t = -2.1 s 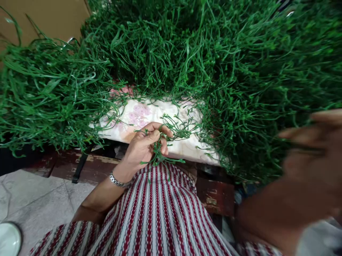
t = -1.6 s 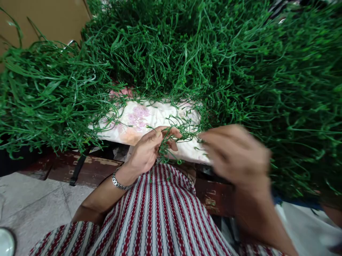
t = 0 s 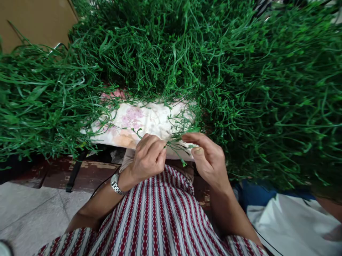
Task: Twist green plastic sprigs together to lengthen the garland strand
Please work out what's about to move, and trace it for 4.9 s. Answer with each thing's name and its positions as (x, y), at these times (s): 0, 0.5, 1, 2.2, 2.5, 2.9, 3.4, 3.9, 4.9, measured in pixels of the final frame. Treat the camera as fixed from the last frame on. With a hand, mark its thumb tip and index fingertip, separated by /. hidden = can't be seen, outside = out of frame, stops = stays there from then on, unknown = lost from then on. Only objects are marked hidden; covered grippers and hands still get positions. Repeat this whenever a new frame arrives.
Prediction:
green plastic sprig bunch: (174, 144) (175, 145) (164, 145) (158, 160) (154, 156) (165, 150) (172, 146) (171, 145) (171, 153)
left hand: (162, 149)/(167, 148) (164, 152)/(172, 154) (166, 144)/(165, 144) (147, 128)/(146, 143) (151, 130)/(154, 142) (155, 135)/(164, 133) (167, 146)/(165, 143) (160, 150)/(160, 153) (163, 156)/(163, 162)
right hand: (194, 146)/(183, 139) (169, 154)/(166, 148) (162, 153)/(164, 159) (175, 165)/(173, 172) (181, 150)/(174, 148) (170, 149)/(170, 154) (170, 145)/(168, 147) (196, 138)/(185, 143) (172, 158)/(172, 161)

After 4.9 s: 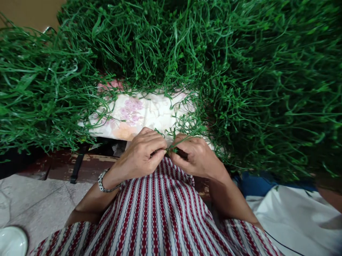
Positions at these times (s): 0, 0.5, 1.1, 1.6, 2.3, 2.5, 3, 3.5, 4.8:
green plastic sprig bunch: (172, 144) (169, 145) (168, 146) (159, 152) (165, 140) (163, 144) (157, 141) (157, 139) (157, 131)
left hand: (163, 148)/(163, 153) (162, 150)/(158, 157) (160, 151)/(156, 158) (156, 159)/(146, 165) (163, 141)/(157, 149) (163, 141)/(157, 148) (160, 136)/(155, 142) (155, 131)/(149, 139) (154, 129)/(152, 137)
right hand: (172, 150)/(172, 153) (165, 152)/(167, 155) (165, 154)/(167, 157) (165, 165)/(167, 171) (155, 152)/(166, 154) (158, 152)/(164, 155) (159, 151)/(160, 154) (176, 138)/(173, 140) (158, 146)/(162, 142)

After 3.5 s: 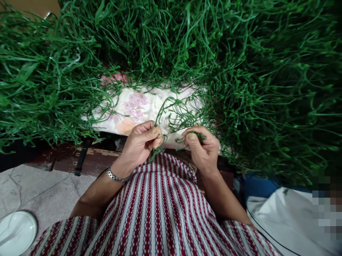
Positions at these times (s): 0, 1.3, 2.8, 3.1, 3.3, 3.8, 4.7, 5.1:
green plastic sprig bunch: (164, 137) (163, 128) (175, 128) (174, 122) (169, 123) (167, 120) (171, 130) (163, 134)
left hand: (162, 128)/(155, 137) (162, 126)/(159, 135) (159, 139)/(154, 144) (156, 133)/(151, 141) (154, 133)/(150, 140) (144, 125)/(158, 106) (165, 124)/(170, 127) (162, 121)/(161, 125)
right hand: (184, 137)/(180, 139) (164, 143)/(168, 140) unknown

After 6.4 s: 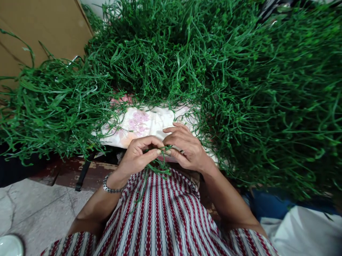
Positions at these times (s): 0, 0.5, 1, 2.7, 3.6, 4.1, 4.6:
green plastic sprig bunch: (159, 159) (158, 163) (128, 167) (148, 162) (154, 162) (151, 154) (158, 150)
left hand: (162, 150)/(163, 150) (161, 154)/(160, 161) (146, 158)/(143, 165) (140, 153)/(131, 161) (156, 141)/(151, 150) (154, 126)/(149, 135) (163, 123)/(159, 134)
right hand: (167, 151)/(164, 147) (164, 159)/(170, 159) (186, 162)/(192, 169) (185, 155)/(185, 159) (159, 152)/(158, 155) unknown

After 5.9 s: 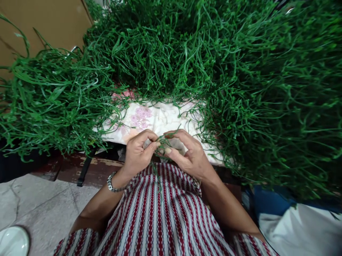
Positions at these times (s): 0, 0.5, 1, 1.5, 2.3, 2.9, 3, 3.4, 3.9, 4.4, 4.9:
green plastic sprig bunch: (160, 148) (159, 150) (159, 152) (160, 154) (164, 176) (163, 178) (163, 166) (163, 162) (164, 175) (157, 167) (166, 154)
left hand: (159, 143)/(159, 145) (162, 144)/(160, 145) (160, 144)/(160, 146) (164, 147)/(158, 152) (162, 170)/(157, 179) (163, 173)/(155, 181) (161, 162)/(155, 170) (157, 158)/(157, 163) (160, 172)/(155, 180) (157, 163)/(152, 169) (161, 152)/(161, 159)
right hand: (167, 148)/(165, 140) (165, 149)/(164, 145) (166, 150)/(163, 147) (164, 152)/(162, 145) (168, 176)/(176, 179) (166, 177)/(173, 180) (164, 168)/(166, 169) (164, 159)/(163, 161) (164, 175)/(171, 177) (180, 164)/(181, 168) (162, 157)/(164, 158)

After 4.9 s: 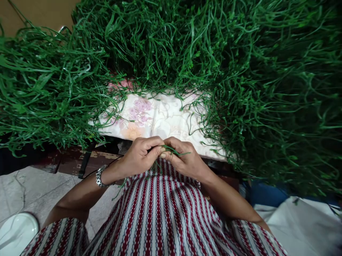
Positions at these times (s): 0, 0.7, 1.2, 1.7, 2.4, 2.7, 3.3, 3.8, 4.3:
green plastic sprig bunch: (167, 149) (146, 186) (152, 143) (159, 143) (156, 149) (157, 148) (158, 150) (159, 157) (158, 171)
left hand: (161, 148)/(162, 155) (143, 177)/(134, 187) (156, 133)/(154, 137) (161, 138)/(159, 142) (158, 148)/(156, 146) (154, 149)/(155, 148) (153, 149)/(153, 152) (159, 160)/(150, 164) (158, 171)/(152, 174)
right hand: (163, 153)/(165, 153) (184, 199)/(187, 207) (172, 147)/(169, 149) (156, 150)/(156, 149) (157, 153)/(158, 152) (157, 152)/(157, 153) (156, 154)/(158, 154) (157, 161)/(159, 162) (160, 176)/(164, 179)

